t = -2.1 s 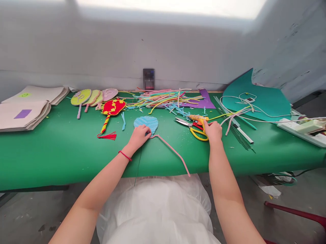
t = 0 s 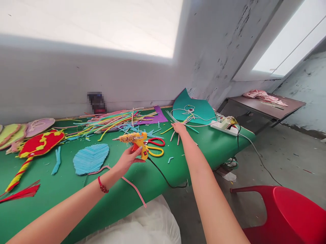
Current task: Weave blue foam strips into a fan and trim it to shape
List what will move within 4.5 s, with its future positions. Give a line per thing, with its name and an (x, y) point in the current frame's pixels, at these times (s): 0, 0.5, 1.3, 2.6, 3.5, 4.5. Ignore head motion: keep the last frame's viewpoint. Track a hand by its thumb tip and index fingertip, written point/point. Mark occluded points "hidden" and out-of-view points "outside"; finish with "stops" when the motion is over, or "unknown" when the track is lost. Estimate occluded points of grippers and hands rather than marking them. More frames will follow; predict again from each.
yellow hot glue gun: (137, 140) (138, 143) (136, 143) (98, 147) (96, 149) (101, 149)
long translucent glue stick: hidden hidden (175, 121) (143, 127) (142, 140) (145, 137)
small bunch of pastel pipe cleaners: (179, 126) (186, 129) (175, 134) stops
left hand: (144, 147)/(145, 145) (144, 149)/(145, 148) (143, 148)/(144, 146) (101, 154)/(113, 148) (96, 158)/(109, 150) (100, 160)/(112, 153)
right hand: (173, 124)/(174, 126) (181, 129)/(183, 127) (184, 127)/(183, 125) (116, 120)/(120, 119) (122, 138)/(119, 142) (121, 137)/(121, 144)

